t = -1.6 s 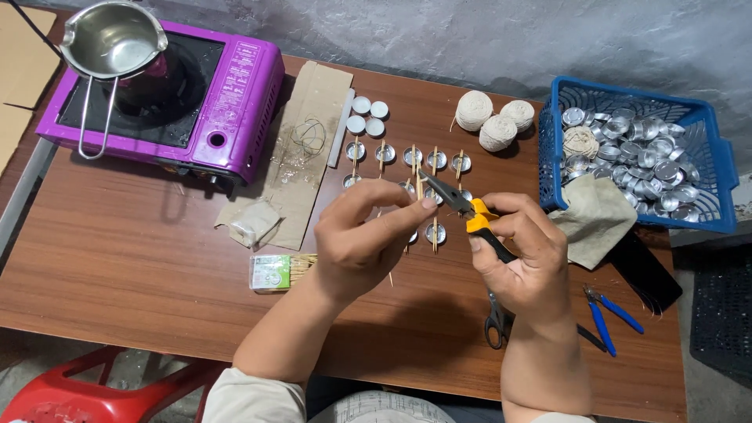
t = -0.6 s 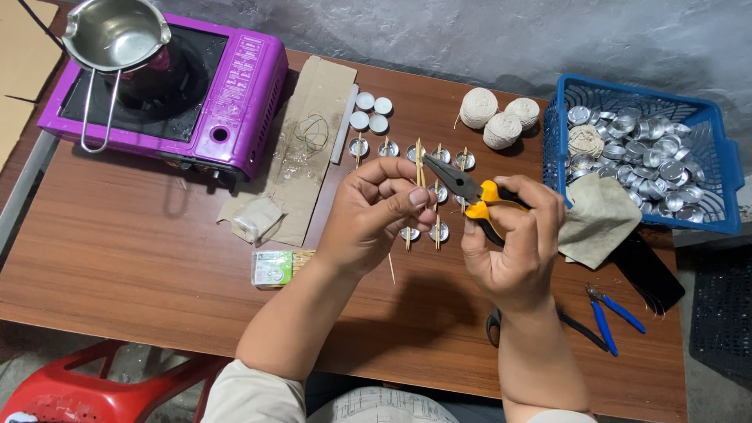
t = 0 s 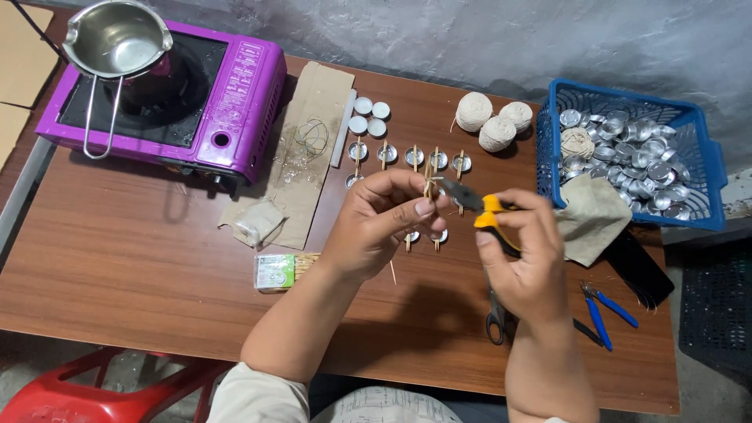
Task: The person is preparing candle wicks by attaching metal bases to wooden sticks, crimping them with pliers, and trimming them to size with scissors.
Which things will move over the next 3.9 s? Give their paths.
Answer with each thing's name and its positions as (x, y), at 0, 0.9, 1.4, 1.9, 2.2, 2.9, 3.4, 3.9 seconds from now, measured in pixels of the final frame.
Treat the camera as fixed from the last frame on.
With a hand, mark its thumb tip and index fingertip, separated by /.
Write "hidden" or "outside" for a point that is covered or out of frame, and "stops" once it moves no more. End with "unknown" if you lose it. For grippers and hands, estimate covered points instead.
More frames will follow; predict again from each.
yellow-handled pliers: (486, 211) (432, 296) (448, 298) stops
wooden sticks with wick: (428, 186) (441, 197) (475, 226) (489, 231) (483, 226) (477, 223) (484, 232) (484, 230)
left hand: (430, 202)/(431, 190) (436, 214)/(442, 191) (454, 232)/(469, 210) (468, 231)/(483, 213) (466, 232)/(480, 215) (473, 249)/(469, 216) (474, 250)/(472, 229) (467, 244)/(466, 227)
right hand: (484, 230)/(494, 226) (431, 316)/(439, 294) (483, 236)/(486, 224) (493, 226)/(492, 226) (511, 234)/(508, 241) (507, 229)/(496, 209) (492, 231)/(483, 228) (486, 228)/(477, 228)

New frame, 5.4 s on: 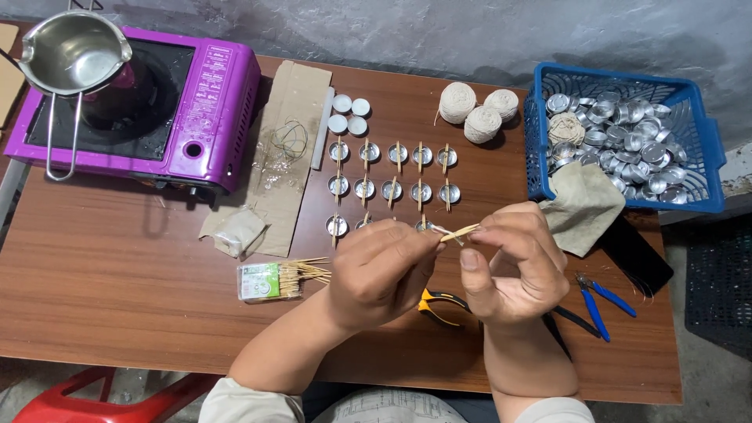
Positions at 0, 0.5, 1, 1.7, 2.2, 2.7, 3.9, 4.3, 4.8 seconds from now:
wooden sticks with wick: (458, 234) (456, 228) (450, 239) (336, 209) hidden (253, 282) (303, 234) (302, 223) (303, 224)
aluminum tealight cup: hidden hidden hidden hidden hidden (640, 126) (477, 256) (449, 235) (449, 224)
left hand: (433, 244)/(449, 241) (433, 235)/(443, 237) (428, 246)/(447, 249) (372, 228)/(379, 232) (362, 237)/(368, 239) (358, 235)/(367, 241) (365, 228)/(373, 234) (365, 227)/(373, 229) (366, 223)/(377, 229)
right hand: (461, 251)/(472, 235) (458, 232)/(466, 233) (456, 243)/(456, 239) (597, 128)/(604, 113) (576, 168)/(593, 168) (651, 134)/(653, 113) (487, 265)/(480, 236) (448, 245)/(451, 225) (462, 242)/(462, 224)

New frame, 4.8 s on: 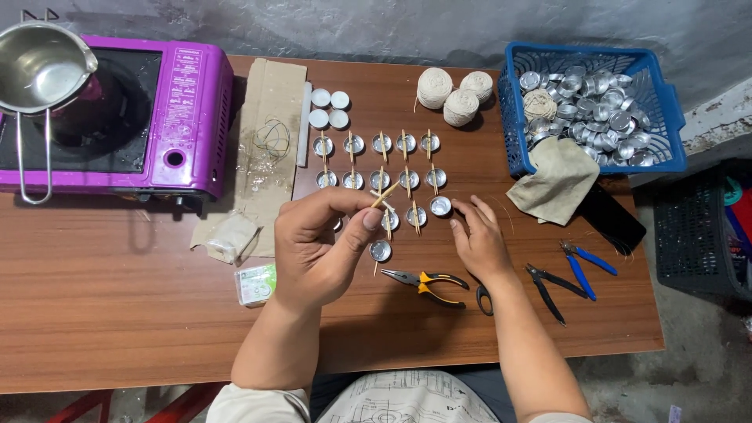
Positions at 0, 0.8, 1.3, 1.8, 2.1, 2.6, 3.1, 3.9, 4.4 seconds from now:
wooden sticks with wick: (384, 196) (401, 187) (466, 204) (478, 211) (454, 211) (444, 216) stops
aluminum tealight cup: (381, 250) (381, 250) (381, 250) (381, 250) (381, 250) (381, 250) (376, 249) (355, 258) (357, 257)
thin wooden toothpick: (376, 269) (376, 269) (376, 269) (376, 269) (376, 269) (376, 269) (376, 269) (363, 286) (357, 295)
left hand: (377, 208)/(387, 213) (395, 202)/(403, 203) (461, 218)/(466, 208) (473, 228)/(470, 191) (392, 174)/(371, 136) (374, 171)/(357, 146) (355, 170)/(341, 152) (346, 185)/(331, 165) (329, 225)/(321, 211)
right hand: (454, 222)/(453, 204) (441, 227)/(442, 219) (458, 233)/(450, 224) (471, 232)/(467, 241) (458, 235)/(455, 235) (451, 239)/(449, 241) (384, 271)/(384, 262) (361, 267)/(368, 259) (364, 306)/(367, 313)

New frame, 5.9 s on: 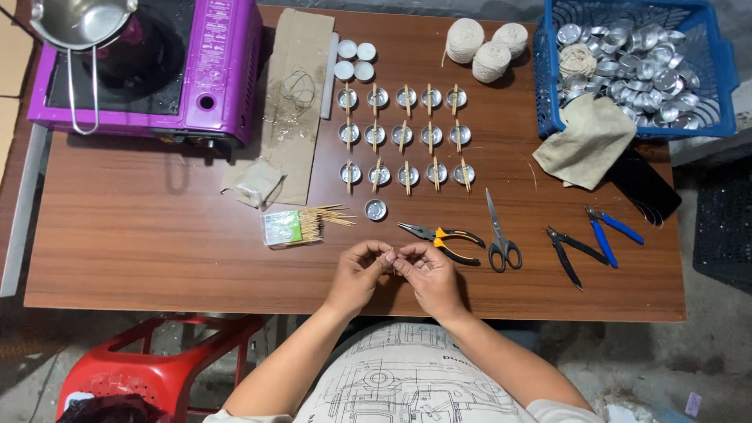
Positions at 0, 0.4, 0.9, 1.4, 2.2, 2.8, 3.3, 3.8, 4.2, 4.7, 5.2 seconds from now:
thin wooden toothpick: (391, 261) (399, 263) (385, 247) (375, 255) (365, 259) stops
ball of white string: (464, 40) (464, 40) (464, 40) (464, 40) (434, 70) (430, 254) (471, 237) (456, 273) stops
black-handled scissors: (499, 235) (499, 235) (499, 235) (499, 235) (499, 235) (499, 235) (499, 235) (499, 235) (504, 233) (511, 241) (508, 251)
left hand: (393, 253)/(391, 250) (397, 256)/(397, 255) (389, 252)/(391, 249) (374, 260)/(371, 250) (359, 254)/(351, 236) (400, 259)/(405, 254) (340, 238)/(343, 238) (302, 228)/(305, 232) (316, 243)/(319, 249) stops
right hand: (395, 261)/(400, 249) (401, 267)/(403, 259) (400, 270)/(402, 260) (470, 59)/(478, 13) (436, 99)/(428, 33) (430, 276)/(425, 233) (468, 257)/(482, 213) (454, 291)/(446, 260) (502, 257)/(503, 244) (506, 273)/(514, 247) (516, 282)/(518, 256)

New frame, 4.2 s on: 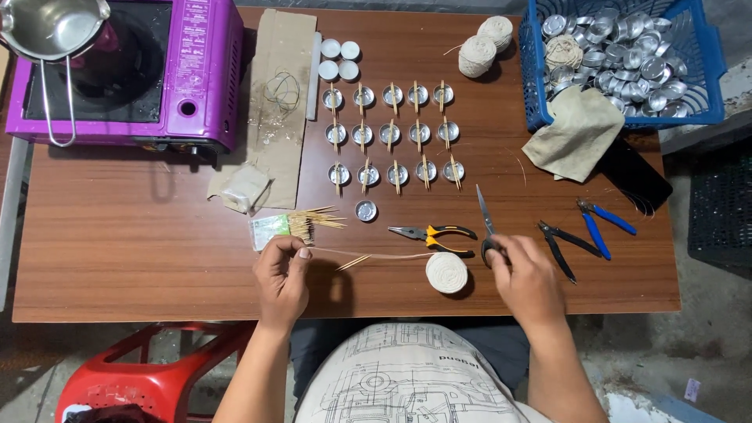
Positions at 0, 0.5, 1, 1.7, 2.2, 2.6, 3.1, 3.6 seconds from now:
black-handled scissors: (490, 231) (497, 239) (494, 248) (505, 277) (501, 269) (510, 276) (431, 319) (417, 302)
right hand: (493, 253)/(493, 240) (497, 269)/(505, 243) (508, 277)/(509, 251) (519, 299)/(516, 275) (515, 287)/(518, 268) (535, 290)/(512, 275) (436, 345)/(420, 319) (417, 316)/(405, 310)

